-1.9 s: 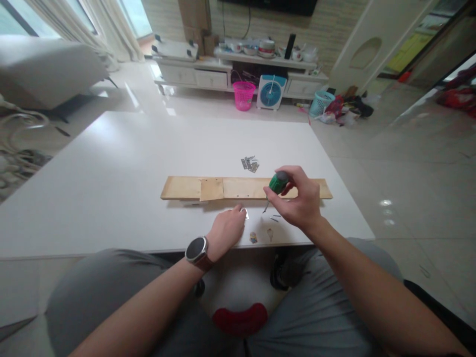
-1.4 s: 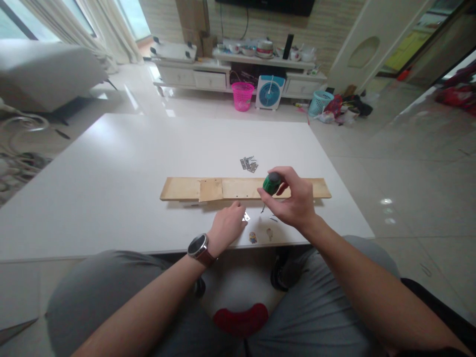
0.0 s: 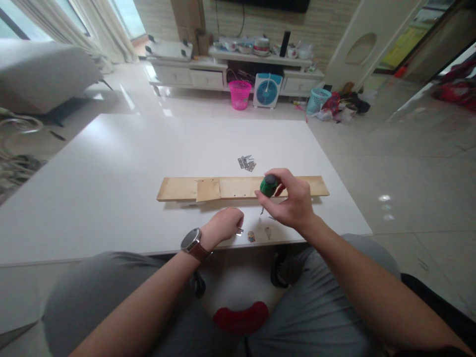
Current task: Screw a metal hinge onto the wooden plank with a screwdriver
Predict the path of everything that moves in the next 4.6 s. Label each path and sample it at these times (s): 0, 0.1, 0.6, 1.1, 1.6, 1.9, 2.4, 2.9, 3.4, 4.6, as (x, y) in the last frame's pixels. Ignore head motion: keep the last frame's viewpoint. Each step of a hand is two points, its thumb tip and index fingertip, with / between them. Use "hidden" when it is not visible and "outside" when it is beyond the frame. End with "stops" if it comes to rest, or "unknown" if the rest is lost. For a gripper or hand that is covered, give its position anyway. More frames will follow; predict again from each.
green-handled screwdriver: (268, 187) (269, 187) (277, 183) (276, 196) (271, 196) (273, 193) (272, 192) (273, 191) (283, 186) (295, 185)
small metal hinge: (239, 231) (239, 231) (243, 192) (241, 192) (241, 192) (241, 193) (241, 193) (241, 190) (242, 196) (254, 228)
left hand: (237, 230)/(238, 231) (236, 230)/(237, 231) (244, 193)/(238, 195) (245, 196)/(242, 199) (248, 195)/(241, 195) (250, 193)/(241, 194) (249, 193)/(241, 193) (253, 198)/(246, 195) (249, 197)/(247, 198) (265, 237)/(261, 236)
right hand: (258, 192)/(263, 181) (259, 190)/(265, 180) (271, 180)/(274, 164) (253, 195)/(259, 195) (252, 196)/(258, 192) (252, 193)/(259, 187) (250, 194)/(258, 188) (251, 193)/(259, 188) (259, 180)/(271, 181) (293, 158)/(302, 169)

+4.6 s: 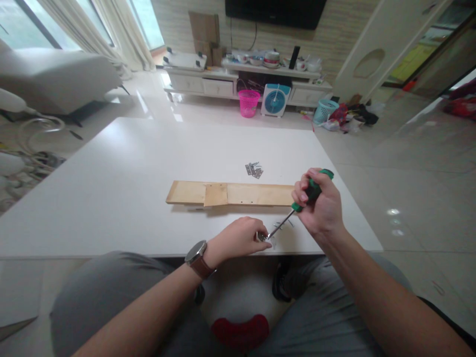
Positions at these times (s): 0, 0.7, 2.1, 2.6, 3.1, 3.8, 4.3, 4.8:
green-handled screwdriver: (306, 195) (302, 195) (299, 179) (307, 173) (305, 174) (297, 172) (280, 170) (273, 171)
small metal hinge: (263, 237) (266, 236) (257, 222) (246, 201) (248, 203) stops
left hand: (271, 247)/(267, 245) (269, 237)/(262, 242) (265, 227)/(262, 226) (246, 205)/(250, 201) (246, 203)/(251, 207) (248, 208)/(251, 214) stops
right hand: (306, 169)/(313, 180) (320, 172)/(307, 176) (308, 164)/(311, 157) (316, 158)/(324, 151) (313, 160)/(319, 153) (302, 160)/(312, 152) (282, 164)/(289, 150) (270, 167)/(277, 149)

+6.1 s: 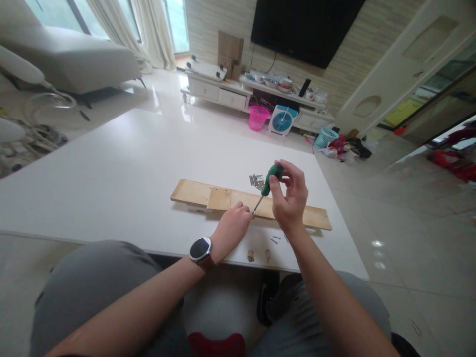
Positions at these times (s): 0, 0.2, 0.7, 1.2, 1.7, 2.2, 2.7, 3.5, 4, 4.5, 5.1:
right hand: (273, 178)/(277, 162) (276, 176)/(274, 166) (282, 180)/(280, 166) (275, 181)/(279, 169) (278, 182)/(280, 171) (284, 184)/(283, 169) (281, 183)/(280, 169) (281, 184)/(279, 167) (275, 184)/(278, 170) (271, 183)/(277, 172) (279, 184)/(278, 168)

